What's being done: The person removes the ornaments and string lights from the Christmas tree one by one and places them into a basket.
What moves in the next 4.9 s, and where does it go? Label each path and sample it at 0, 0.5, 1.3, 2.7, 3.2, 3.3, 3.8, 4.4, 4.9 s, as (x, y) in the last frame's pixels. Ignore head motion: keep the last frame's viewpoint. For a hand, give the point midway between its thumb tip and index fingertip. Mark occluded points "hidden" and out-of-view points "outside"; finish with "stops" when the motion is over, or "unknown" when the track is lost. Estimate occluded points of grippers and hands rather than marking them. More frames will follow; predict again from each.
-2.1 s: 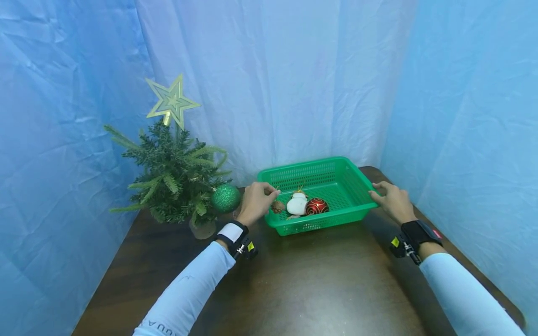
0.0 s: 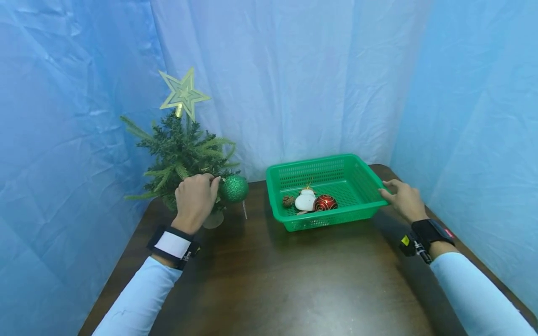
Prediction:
green glitter ball ornament: (235, 189) (234, 187) (227, 186) (252, 190) (266, 191) (266, 191) (269, 191) (272, 192) (277, 192)
left hand: (215, 181) (214, 170) (206, 158) (246, 160) (258, 161) (260, 161) (264, 161) (267, 163) (272, 162)

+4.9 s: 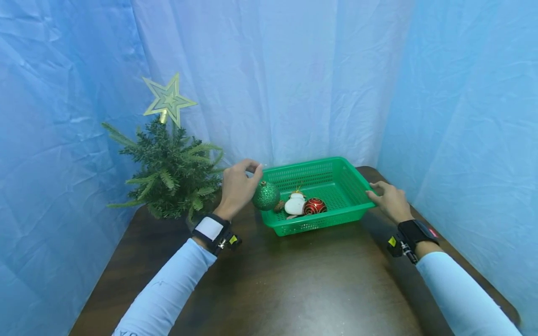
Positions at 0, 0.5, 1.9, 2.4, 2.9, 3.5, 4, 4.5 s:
green glitter ball ornament: (266, 196) (270, 195) (284, 195) (290, 195) (298, 198) (308, 197) (317, 197) (330, 195)
left hand: (260, 167) (265, 166) (280, 165) (288, 167) (299, 170) (310, 170) (319, 169) (332, 170)

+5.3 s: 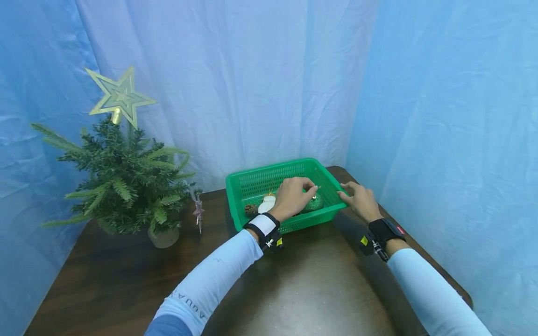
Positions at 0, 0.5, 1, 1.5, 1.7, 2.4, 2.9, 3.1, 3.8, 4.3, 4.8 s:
green glitter ball ornament: (314, 200) (287, 207) stops
pink glitter star ornament: (198, 212) (198, 212) (198, 212) (198, 212) (198, 212) (198, 212) (201, 209) (202, 207) (205, 202) (219, 202) (218, 198)
left hand: (313, 187) (261, 192) (195, 195) (194, 194) (194, 195) (232, 228) (194, 189) (192, 187) (194, 178) (204, 171) (207, 171)
right hand: (336, 189) (336, 188) (337, 189) (349, 206) stops

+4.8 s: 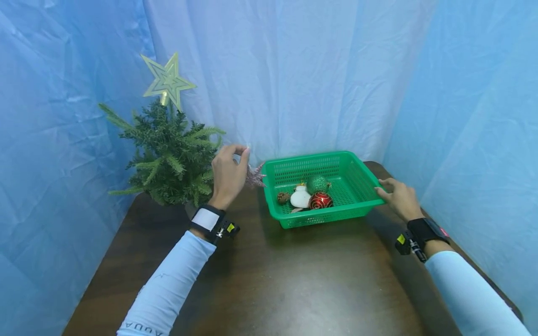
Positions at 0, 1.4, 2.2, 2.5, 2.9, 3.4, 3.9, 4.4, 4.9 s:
pink glitter star ornament: (255, 175) (264, 176) (272, 181) (278, 183) (281, 185) (285, 190) (288, 191) (291, 193) (293, 197)
left hand: (247, 150) (261, 151) (272, 154) (276, 154) (280, 157) (284, 162) (288, 163) (291, 165) (294, 171)

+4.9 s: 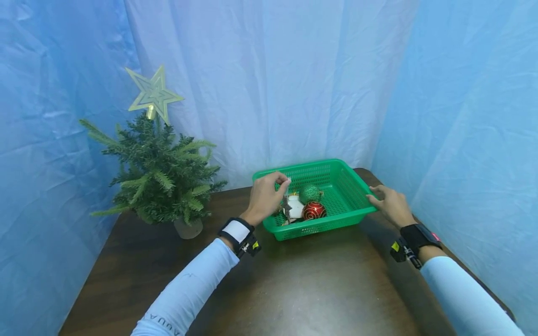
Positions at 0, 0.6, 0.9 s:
pink glitter star ornament: (287, 207) (296, 216) (296, 216)
left hand: (288, 181) (274, 163) (203, 101)

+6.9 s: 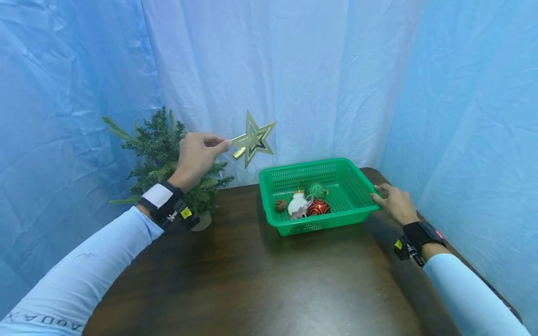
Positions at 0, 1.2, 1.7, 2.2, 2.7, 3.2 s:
gold star tree topper: hidden (271, 149) (280, 155) (287, 163) (298, 171) (302, 174)

